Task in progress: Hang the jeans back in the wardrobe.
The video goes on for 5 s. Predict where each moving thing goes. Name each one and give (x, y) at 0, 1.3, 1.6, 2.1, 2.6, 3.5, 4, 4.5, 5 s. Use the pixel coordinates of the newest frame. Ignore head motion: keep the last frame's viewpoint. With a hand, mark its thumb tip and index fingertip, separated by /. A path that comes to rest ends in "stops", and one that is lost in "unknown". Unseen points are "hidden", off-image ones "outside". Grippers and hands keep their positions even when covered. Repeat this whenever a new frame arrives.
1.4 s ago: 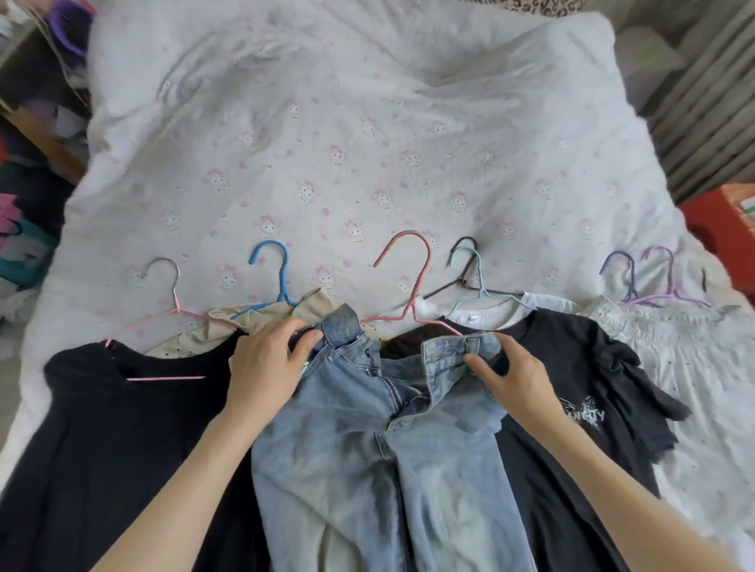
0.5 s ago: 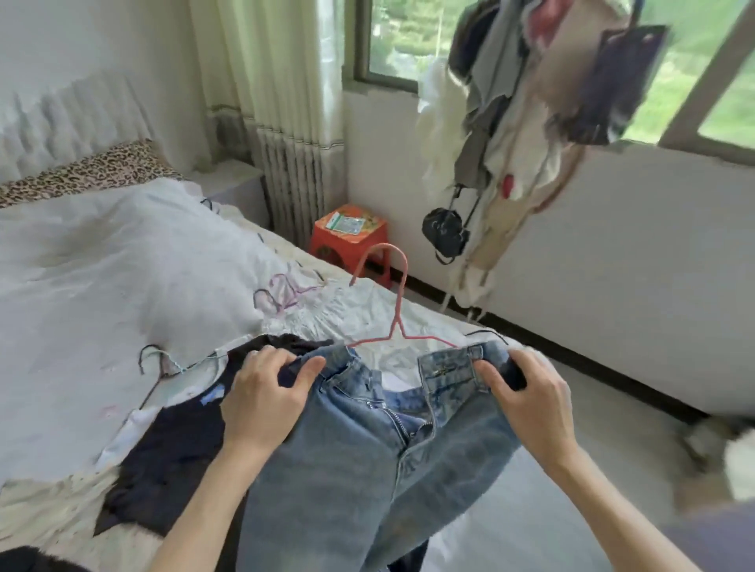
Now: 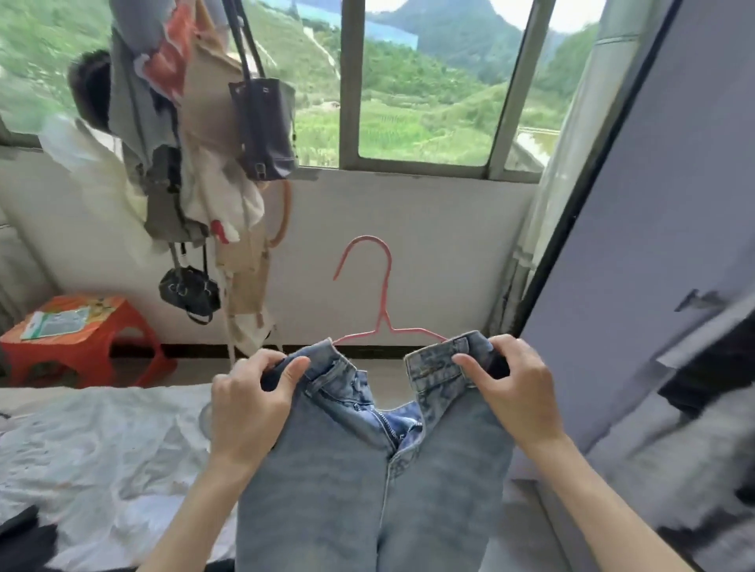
light blue jeans on a hanger: (380, 478) outside outside outside outside outside outside outside hidden
left hand: (301, 356)/(290, 364) outside outside outside outside outside outside outside (548, 326)/(536, 306)
right hand: (457, 355)/(479, 355) outside outside outside outside outside outside outside (618, 329)/(634, 297)

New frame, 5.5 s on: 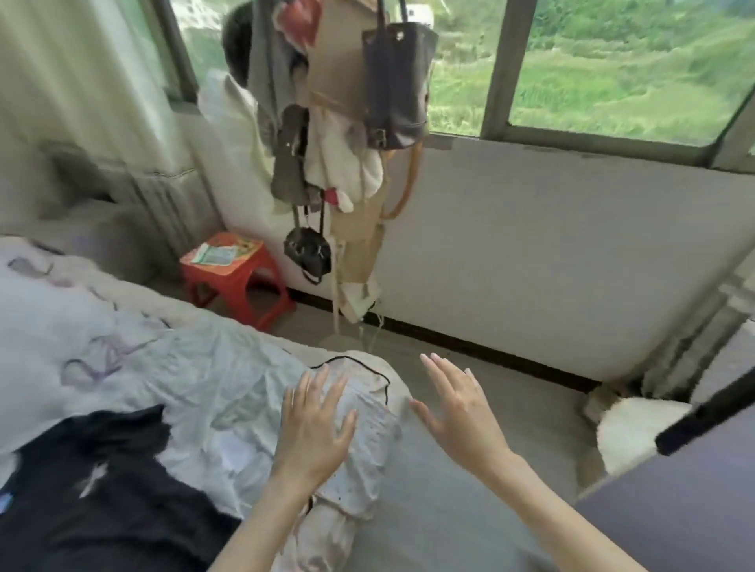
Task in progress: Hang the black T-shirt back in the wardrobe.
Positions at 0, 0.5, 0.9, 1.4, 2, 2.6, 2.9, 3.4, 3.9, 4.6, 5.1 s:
black logo T-shirt on a hanger: (94, 507) (94, 507) (94, 507) (94, 507) outside outside (3, 542) (272, 530) outside outside outside
left hand: (351, 412)/(343, 383) (129, 509)/(115, 496) outside outside outside outside outside (213, 413)/(203, 420) (609, 512)/(589, 510) outside outside
right hand: (411, 400)/(421, 367) (182, 444)/(187, 416) (36, 541)/(34, 497) (37, 472)/(35, 450) (28, 448)/(48, 437) (43, 416)/(64, 413) (142, 393)/(145, 396) (395, 442)/(400, 443) outside unknown

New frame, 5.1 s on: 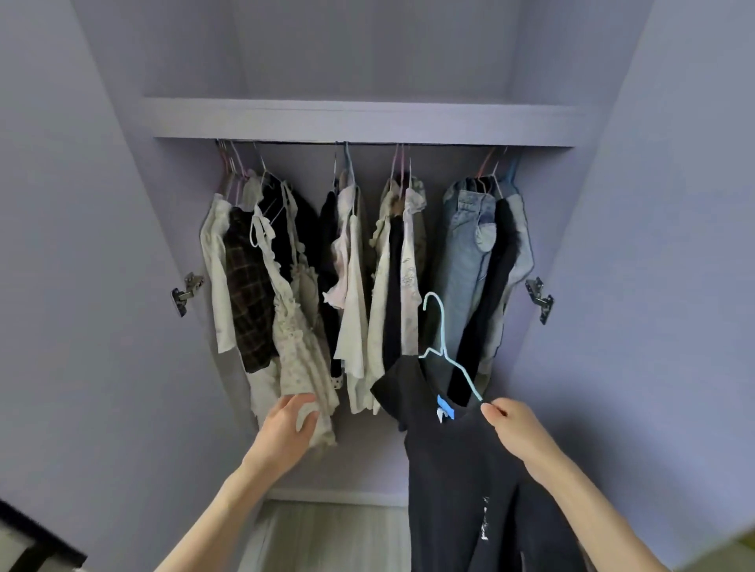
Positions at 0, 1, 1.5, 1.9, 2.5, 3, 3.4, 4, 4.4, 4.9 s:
black logo T-shirt on a hanger: (472, 495) (393, 349) (359, 316) (388, 338) (375, 344) (328, 295) (347, 266) (350, 266) (335, 259) (319, 265)
left hand: (314, 408)/(316, 390) (327, 294)/(328, 284) (335, 239)/(332, 216) (343, 264)/(346, 244) (311, 277)/(311, 257) (300, 258)/(298, 239) (319, 243)/(308, 223) (323, 240)/(317, 220) (318, 239)/(312, 218) (290, 271)/(288, 252)
right hand: (487, 403)/(498, 423) (390, 274)/(393, 284) (379, 271)/(376, 283) (403, 290)/(406, 300) (377, 293)/(378, 305) (360, 238)/(354, 248) (362, 204)/(360, 213) (356, 204)/(361, 200) (335, 207)/(339, 201) (317, 233)/(319, 219)

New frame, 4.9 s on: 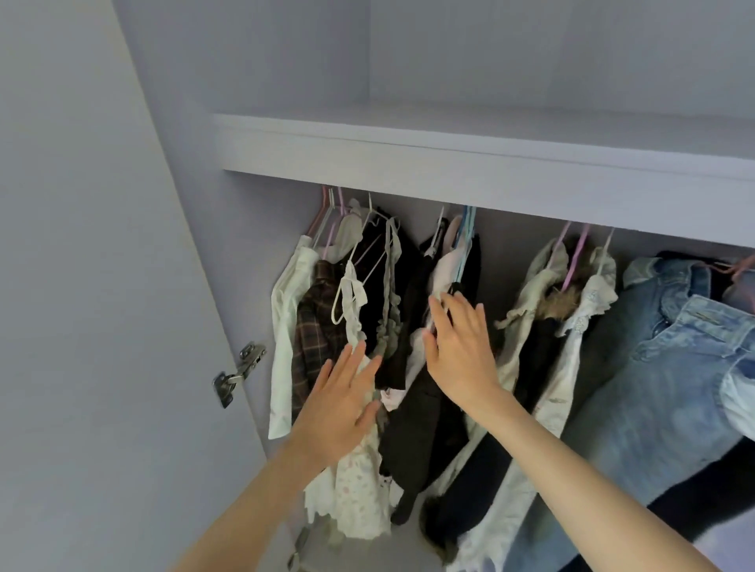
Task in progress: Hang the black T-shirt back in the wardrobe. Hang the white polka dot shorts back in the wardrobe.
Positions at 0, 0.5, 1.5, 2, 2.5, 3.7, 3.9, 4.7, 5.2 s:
left hand: (377, 396)/(379, 351) outside unknown
right hand: (429, 332)/(435, 306) (266, 535)/(270, 497) unknown

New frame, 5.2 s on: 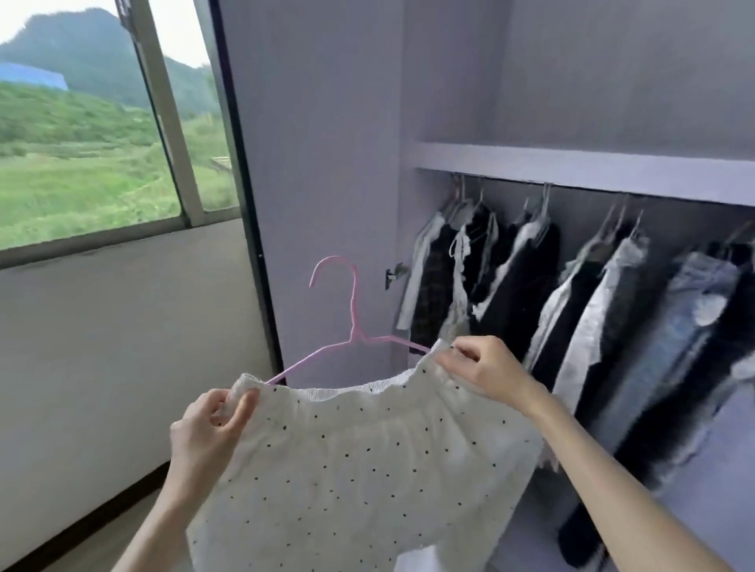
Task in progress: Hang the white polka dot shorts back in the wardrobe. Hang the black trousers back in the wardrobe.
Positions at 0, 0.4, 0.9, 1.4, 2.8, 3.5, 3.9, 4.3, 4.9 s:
white polka dot pants on a hanger: (366, 478) (471, 457) (562, 513) (633, 522) (638, 337) (646, 331) (648, 315) hidden hidden
left hand: (255, 393)/(245, 416) (390, 338)/(372, 355) (473, 383)/(483, 361) (531, 387)/(543, 372) (623, 292)/(625, 267) (607, 294)/(618, 285) (509, 323)/(515, 304) (380, 370)/(371, 357) outside
right hand: (431, 351)/(470, 372) (558, 358)/(597, 383) (653, 462)/(686, 501) (695, 466)/(702, 491) (692, 268)/(682, 273) (695, 284)/(705, 277) (551, 309)/(555, 301) (414, 345)/(409, 335) outside

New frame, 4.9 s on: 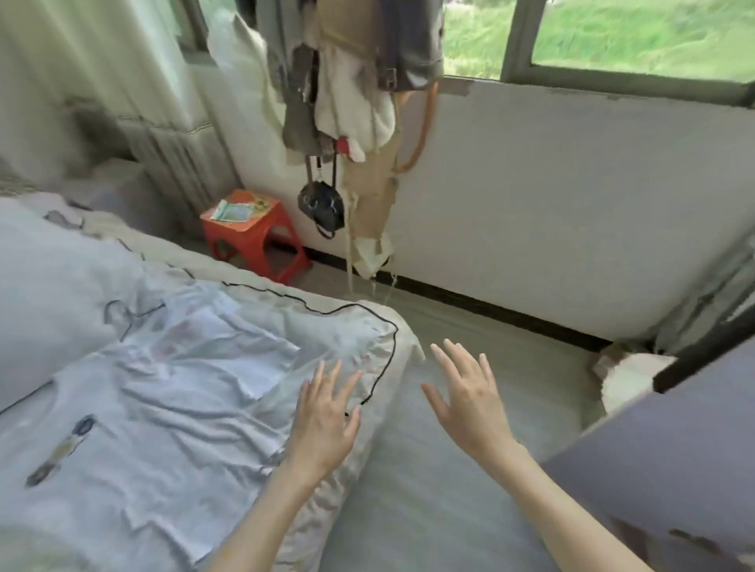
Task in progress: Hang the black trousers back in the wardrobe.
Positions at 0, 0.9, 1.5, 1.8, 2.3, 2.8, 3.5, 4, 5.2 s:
black long-sleeved garment on a hanger: hidden outside outside outside outside outside (79, 529) (353, 404) (628, 535)
left hand: (354, 409)/(355, 386) (102, 549)/(81, 527) outside outside outside outside outside (283, 287)/(287, 292) outside
right hand: (425, 383)/(431, 359) (145, 427)/(177, 421) outside outside outside outside (117, 367)/(115, 376) (472, 305)/(464, 302) outside

